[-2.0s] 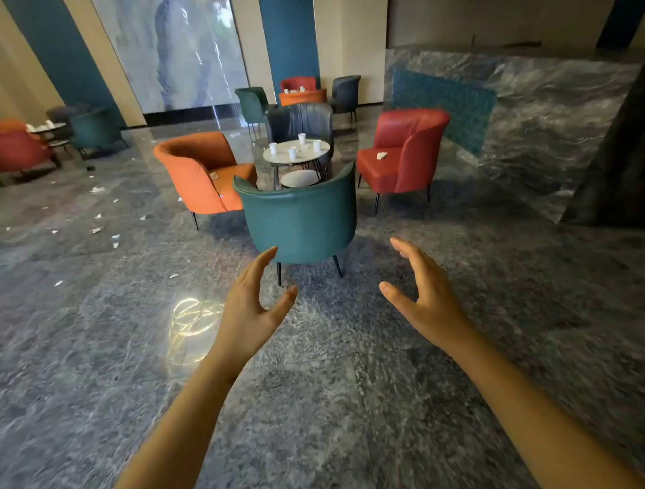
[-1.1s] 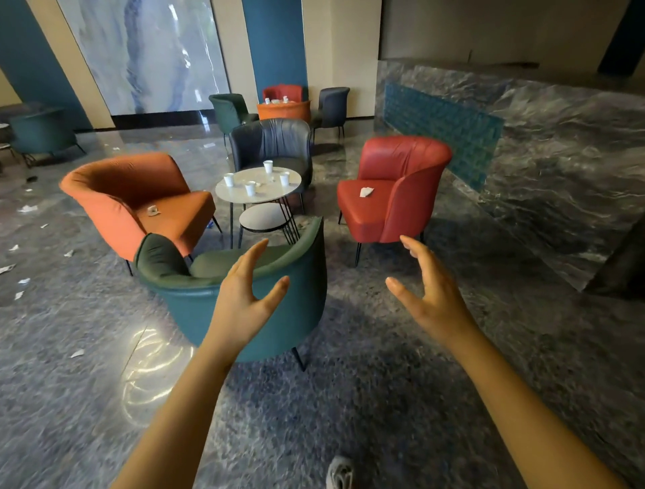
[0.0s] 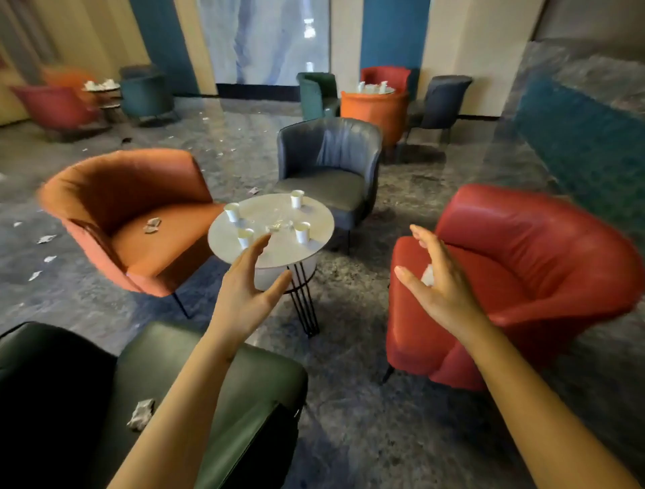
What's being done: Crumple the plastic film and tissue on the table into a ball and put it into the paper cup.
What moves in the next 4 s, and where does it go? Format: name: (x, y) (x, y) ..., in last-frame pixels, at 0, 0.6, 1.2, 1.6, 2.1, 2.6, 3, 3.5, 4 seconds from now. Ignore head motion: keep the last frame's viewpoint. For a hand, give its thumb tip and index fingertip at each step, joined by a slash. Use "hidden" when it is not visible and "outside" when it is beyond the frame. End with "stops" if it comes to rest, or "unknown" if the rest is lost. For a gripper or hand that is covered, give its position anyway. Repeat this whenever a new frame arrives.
white paper cup: (302, 232) (302, 232) (302, 232) (302, 232) (302, 232) (266, 233) (257, 229) stops
left hand: (291, 270)/(271, 232) (270, 185)/(253, 167) (267, 184)/(251, 176) (267, 211)/(251, 208) (258, 230)/(235, 225) (244, 228)/(224, 221) (243, 228)/(222, 220) (264, 211)/(254, 207) (287, 217)/(278, 213)
right hand: (395, 269)/(409, 227) (332, 173)/(337, 152) (298, 171)/(295, 163) (296, 205)/(292, 197) (301, 231)/(287, 218) (262, 232)/(254, 217) (251, 220)/(250, 214) (272, 234)/(269, 230) (295, 226)/(293, 223)

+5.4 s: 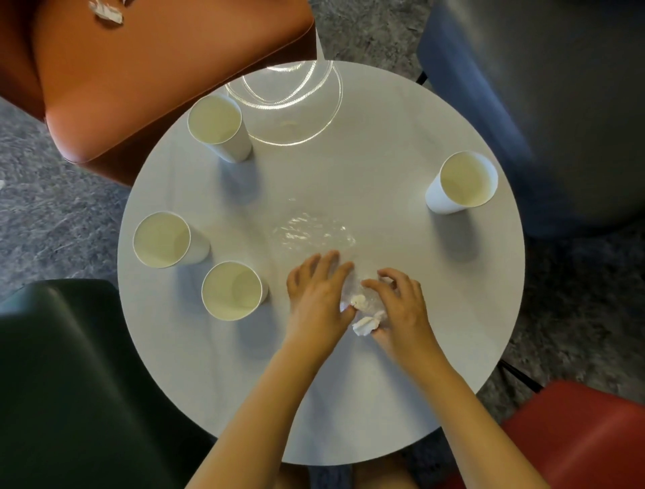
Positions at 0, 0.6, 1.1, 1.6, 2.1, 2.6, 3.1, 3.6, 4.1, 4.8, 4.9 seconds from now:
white paper cup: (234, 290) (234, 290) (234, 290) (234, 290) (234, 290) (234, 290) (192, 279) (105, 231) (177, 232) (116, 109) (149, 114)
white paper cup: (168, 240) (168, 240) (168, 240) (168, 240) (168, 240) (168, 240) (168, 240) (178, 236) (149, 232) (86, 85) (119, 91)
white paper cup: (220, 127) (220, 127) (220, 127) (220, 127) (220, 127) (220, 127) (220, 127) (220, 127) (220, 127) (215, 142) (221, 150)
clear plastic film: (333, 257) (359, 306) (284, 238) (226, 290) (224, 282) (228, 281) (168, 273) (72, 216) (151, 220) (79, 57) (117, 62)
crumpled white tissue: (367, 322) (363, 317) (292, 245) (221, 301) (214, 288) (225, 289) (153, 288) (59, 238) (136, 235) (52, 96) (87, 99)
left hand: (355, 298)/(349, 258) (353, 324)/(372, 300) (282, 230)/(271, 222) (202, 297)/(208, 287) (211, 298)/(227, 276) (240, 318)/(219, 265) (193, 297)/(122, 230) (112, 238)/(16, 180) (178, 242)/(126, 196) (97, 88)/(41, 44) (135, 93)/(81, 46)
right hand: (359, 325)/(363, 285) (364, 317)/(354, 300) (260, 258)/(297, 228) (227, 303)/(229, 287) (223, 306)/(240, 273) (269, 272)/(249, 262) (262, 226)/(246, 201) (148, 265)/(167, 213) (148, 250)/(162, 192) (199, 166)/(230, 123) (199, 172)/(230, 125)

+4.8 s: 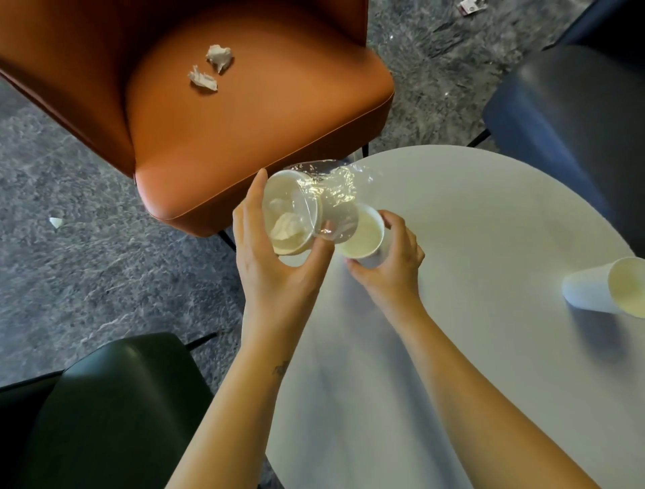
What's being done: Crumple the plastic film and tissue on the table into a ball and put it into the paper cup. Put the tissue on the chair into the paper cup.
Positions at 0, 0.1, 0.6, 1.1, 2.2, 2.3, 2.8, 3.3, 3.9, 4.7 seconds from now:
white paper cup: (292, 213) (319, 214) (423, 268) (505, 281) (472, 337) (473, 337) (466, 335) stops
white paper cup: (314, 215) (340, 217) (439, 275) (551, 294) hidden hidden hidden hidden hidden hidden
white paper cup: (361, 233) (372, 244) (442, 283) (560, 299) hidden hidden hidden hidden hidden hidden
white paper cup: (608, 287) (608, 287) (608, 287) (608, 287) (474, 345) (474, 345) (463, 332) (463, 332) hidden hidden
clear plastic film: (324, 195) (355, 197) (449, 267) (574, 291) (546, 376) (547, 381) (548, 401) hidden hidden hidden
crumpled white tissue: (287, 228) (314, 228) (438, 284) (555, 303) (536, 385) (537, 388) (528, 411) hidden hidden hidden
left hand: (334, 223)/(264, 169) (362, 223)/(296, 169) (461, 297)/(428, 225) (585, 320)/(532, 244) (549, 386)/(502, 317) (552, 389)/(500, 321) (440, 483)/(373, 429) outside outside outside
right hand: (339, 255)/(374, 213) (344, 262)/(379, 218) (416, 306)/(457, 258) (583, 308)/outside (476, 371)/(500, 336) (475, 372)/(498, 335) outside/(453, 477) outside outside outside

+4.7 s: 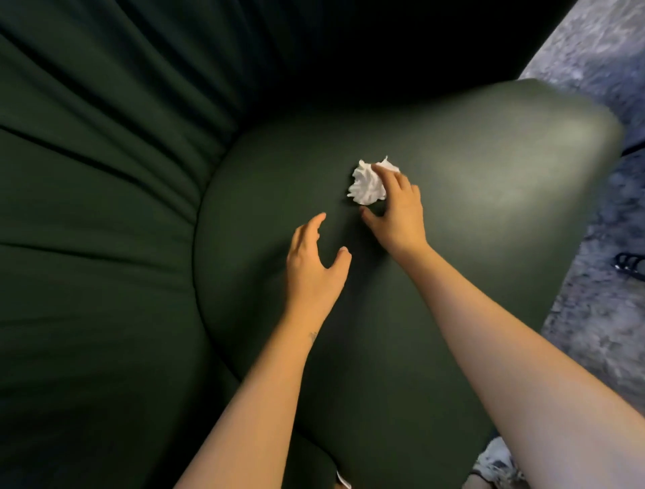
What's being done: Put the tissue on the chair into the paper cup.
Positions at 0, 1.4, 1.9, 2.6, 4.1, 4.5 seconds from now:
crumpled white tissue: (370, 181) hidden outside outside outside outside

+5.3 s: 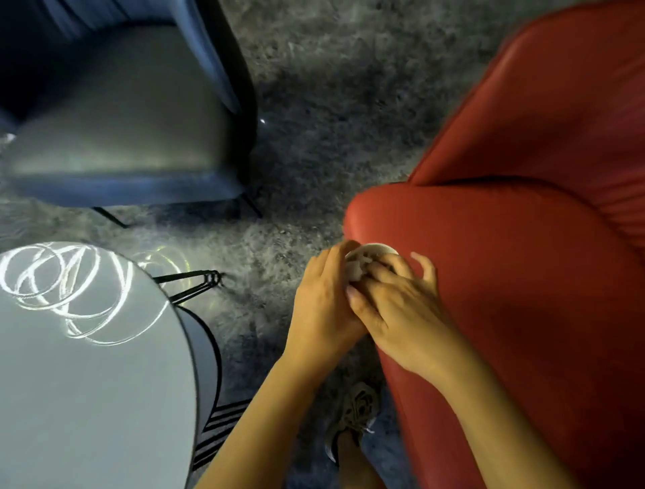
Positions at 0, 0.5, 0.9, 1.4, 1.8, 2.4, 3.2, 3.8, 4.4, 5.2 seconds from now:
white paper cup: (370, 264) (117, 286) outside hidden hidden hidden outside outside outside outside
flat white tissue: (361, 265) outside hidden hidden hidden hidden outside outside outside hidden
left hand: (369, 291)/(361, 250) (73, 358)/outside unknown
right hand: (349, 285)/(335, 276) outside unknown

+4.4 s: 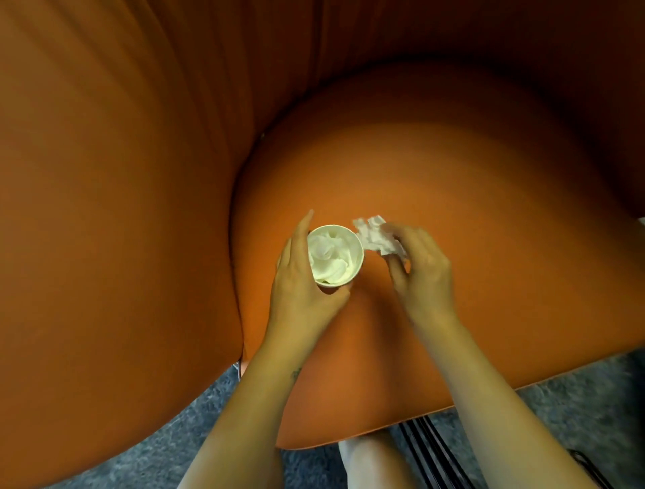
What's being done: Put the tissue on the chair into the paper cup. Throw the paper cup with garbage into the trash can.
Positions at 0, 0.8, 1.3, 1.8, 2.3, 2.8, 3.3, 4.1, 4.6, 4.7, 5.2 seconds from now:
white paper cup: (334, 256) (357, 251) (412, 187) hidden hidden hidden hidden hidden hidden hidden hidden
pair of crumpled tissues: (379, 236) (344, 262) (399, 197) hidden hidden hidden hidden hidden hidden hidden hidden
left hand: (350, 284)/(316, 212) (370, 269)/(343, 194) (478, 277)/(407, 83) unknown
right hand: (390, 253)/(385, 232) (348, 266)/(334, 277) unknown

